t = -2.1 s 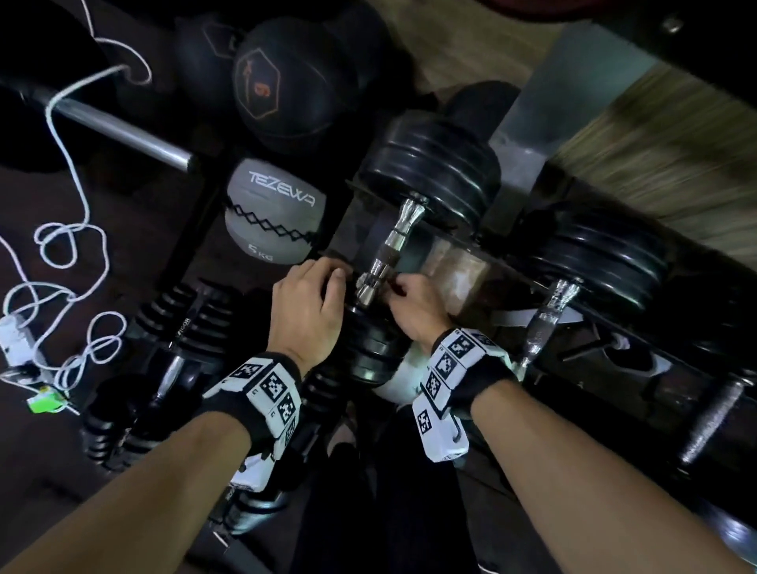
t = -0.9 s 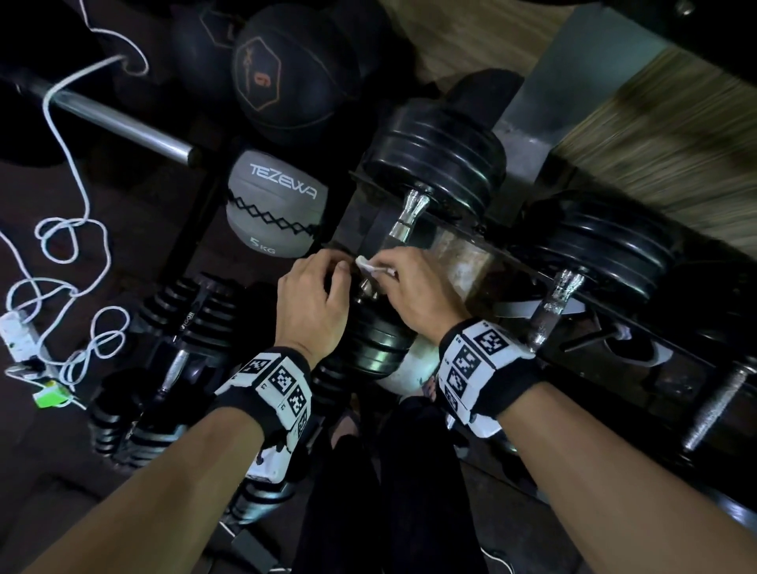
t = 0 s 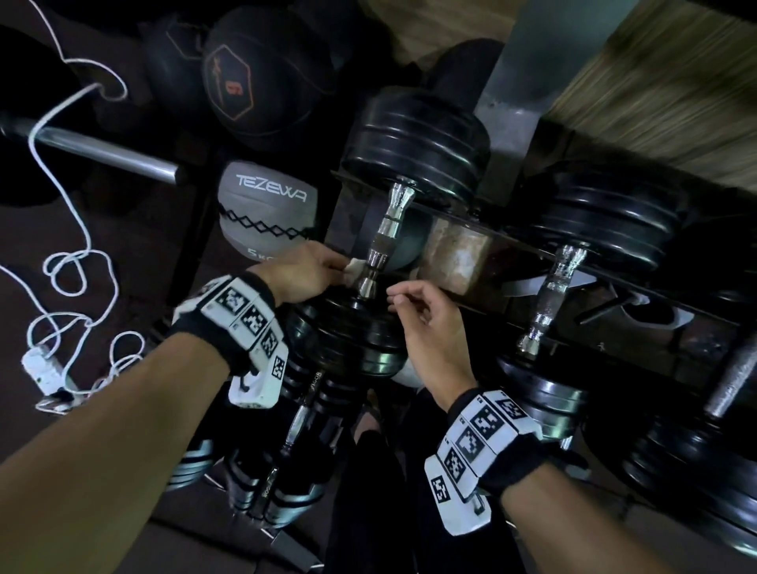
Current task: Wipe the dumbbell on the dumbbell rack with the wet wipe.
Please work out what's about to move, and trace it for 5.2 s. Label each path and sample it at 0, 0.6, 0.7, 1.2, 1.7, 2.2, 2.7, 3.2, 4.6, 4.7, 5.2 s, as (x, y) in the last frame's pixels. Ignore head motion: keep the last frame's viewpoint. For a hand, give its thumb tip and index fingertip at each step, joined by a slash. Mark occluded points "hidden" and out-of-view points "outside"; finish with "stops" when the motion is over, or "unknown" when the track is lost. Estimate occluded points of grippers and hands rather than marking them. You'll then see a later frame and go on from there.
white wet wipe: (352, 271) (407, 260) (428, 245) (414, 206) (403, 202) (404, 205) (378, 220) (372, 208) (400, 210) (397, 217) (414, 240)
left hand: (357, 277)/(357, 285) (364, 259)/(362, 263) (344, 254)/(351, 261) (329, 259)/(347, 263) (329, 261)/(351, 268) (329, 259)/(352, 267) (362, 245)/(360, 218) (376, 210)/(380, 202) (387, 204)/(391, 214) (385, 217)/(388, 228) (325, 235)/(326, 257)
right hand: (402, 296)/(389, 290) (413, 263)/(411, 269) (430, 247)/(427, 256) (415, 211)/(407, 203) (408, 209)/(404, 187) (405, 217)/(401, 199) (388, 223)/(379, 215) (394, 279)/(376, 276) (383, 280)/(383, 262) (381, 271)/(407, 231) (420, 246)/(420, 253)

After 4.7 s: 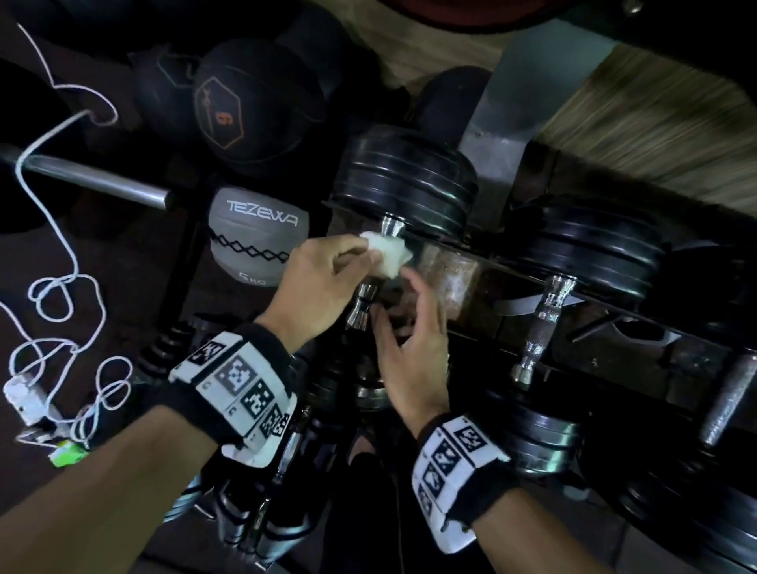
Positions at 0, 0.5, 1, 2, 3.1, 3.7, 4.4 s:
white wet wipe: (387, 253) (405, 273) (398, 254) (377, 277) (396, 255) (353, 299) (382, 233)
left hand: (376, 253)/(379, 263) (316, 271)/(317, 291) (298, 293)/(314, 295) stops
right hand: (373, 306)/(397, 266) (411, 278)/(411, 286) (397, 258)/(388, 262) (394, 276)/(389, 266) (395, 266)/(395, 260) (361, 304)/(351, 298) (378, 240)/(372, 225)

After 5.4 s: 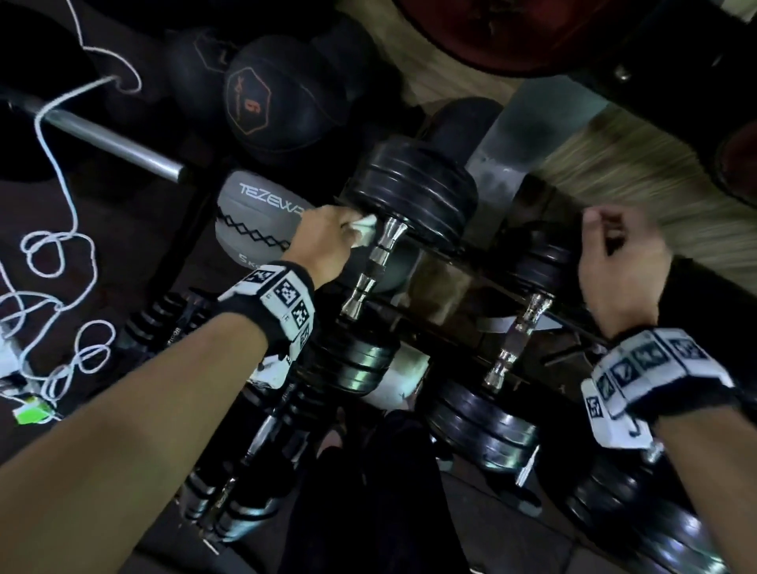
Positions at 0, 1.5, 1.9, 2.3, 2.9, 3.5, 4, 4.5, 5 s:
white wet wipe: (363, 228) (352, 274) (353, 255) (349, 268) (353, 292) (352, 287) (355, 300) (510, 382) (517, 378)
left hand: (356, 230)/(361, 217) (356, 271)/(361, 280) (352, 247)/(362, 245) (352, 257)/(357, 258) (346, 287)/(345, 301) (352, 278)/(359, 284) (349, 289)/(365, 283) (510, 375)/(515, 358) (382, 300)/(377, 284)
right hand: (596, 213)/(587, 215) (589, 222)/(575, 229) (589, 222)/(575, 228) (590, 223)/(576, 229) (589, 224)/(575, 229) (591, 224)/(575, 230) (572, 238)/(573, 223) (520, 384)/(512, 380) (514, 382)/(518, 369)

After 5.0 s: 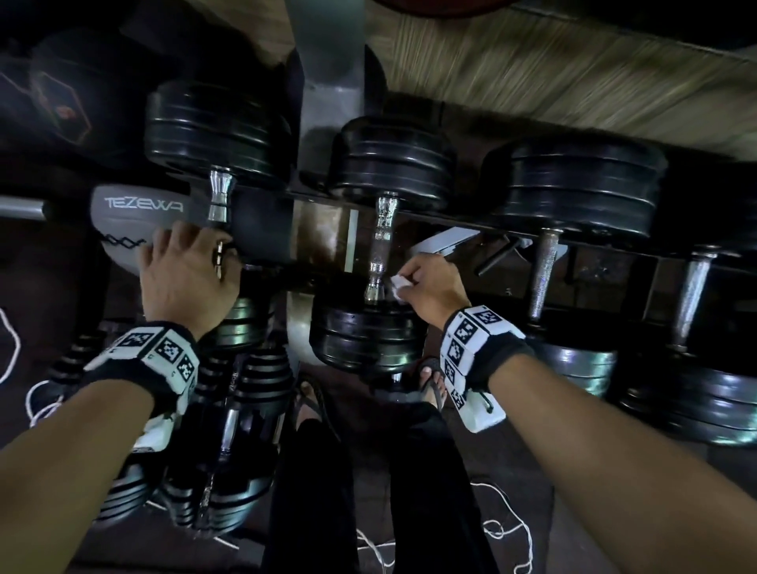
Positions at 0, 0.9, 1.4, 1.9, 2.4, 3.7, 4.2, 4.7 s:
white wet wipe: (400, 285) (391, 279) (372, 274) (367, 293) (388, 260) (402, 323) (377, 275) (375, 284)
left hand: (229, 253)/(222, 240) (227, 244)/(220, 249) (225, 247)/(221, 253) (224, 250)/(225, 256) (236, 250)/(235, 246) (403, 317)/(395, 290) (321, 291)/(331, 290) (327, 291)/(335, 289)
right hand: (397, 290)/(398, 277) (389, 284)/(389, 284) (376, 276)/(366, 271) (370, 293)/(362, 293) (396, 261)/(394, 259) (403, 326)/(397, 338) (377, 283)/(378, 274) (368, 289)/(369, 286)

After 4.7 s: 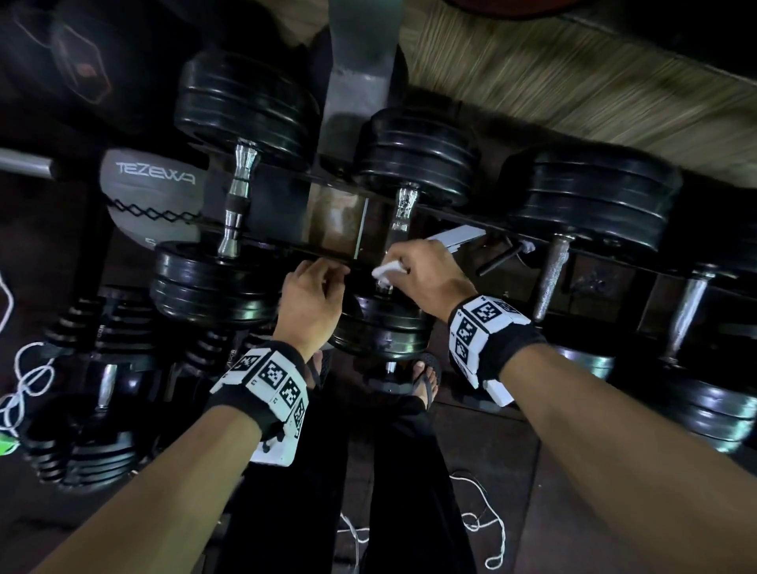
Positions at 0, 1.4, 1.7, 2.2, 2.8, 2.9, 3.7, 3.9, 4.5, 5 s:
white wet wipe: (388, 272) (395, 280) (368, 276) (392, 287) (423, 231) (419, 218) (420, 209) (419, 209) (405, 201) (406, 219)
left hand: (341, 275)/(349, 274) (385, 271)/(392, 275) (375, 271)/(377, 271) (395, 285)/(396, 281) (359, 258)/(373, 260) (356, 262)/(371, 264) (356, 260)/(375, 268) (357, 260)/(375, 268) (357, 262)/(373, 270) (373, 233)/(371, 218)
right hand: (381, 277)/(382, 274) (422, 290)/(431, 280) (419, 290)/(423, 280) (411, 290)/(411, 271) (426, 227)/(425, 229) (418, 219)/(413, 220) (427, 213)/(426, 199) (422, 214)/(423, 198) (410, 211)/(410, 192) (408, 225)/(412, 214)

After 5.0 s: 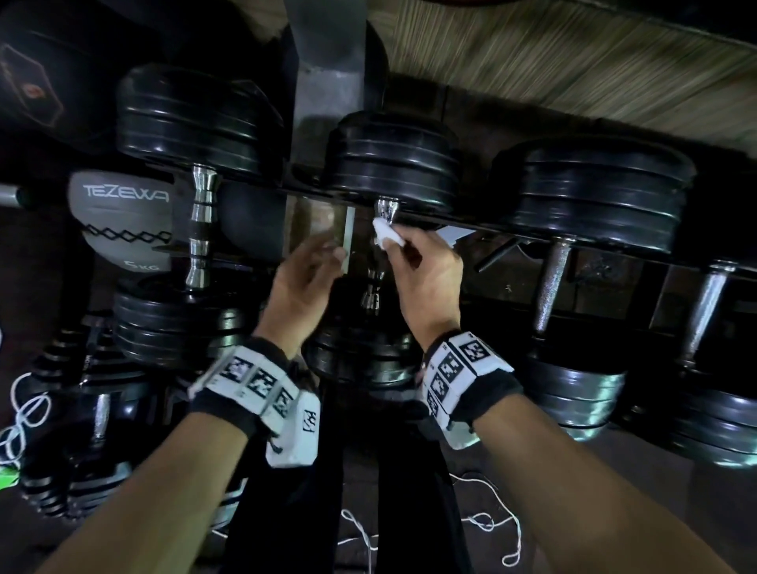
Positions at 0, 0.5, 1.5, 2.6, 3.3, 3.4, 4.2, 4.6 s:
white wet wipe: (387, 233) (347, 226) (369, 209) (412, 241) (404, 253) (404, 255) (391, 278) (391, 284)
left hand: (350, 254)/(348, 236) (346, 224)/(349, 222) (371, 214)/(381, 216) (181, 243)/(162, 233) (180, 245)/(180, 243) (181, 246)/(180, 243) (178, 245)/(177, 245) (175, 242)/(177, 249)
right hand: (390, 240)/(393, 228) (408, 272)/(399, 275) (411, 284)/(392, 290) (411, 236)/(405, 232) (403, 249)/(392, 250) (403, 251)/(390, 255) (395, 277)/(385, 289) (397, 280)/(387, 294)

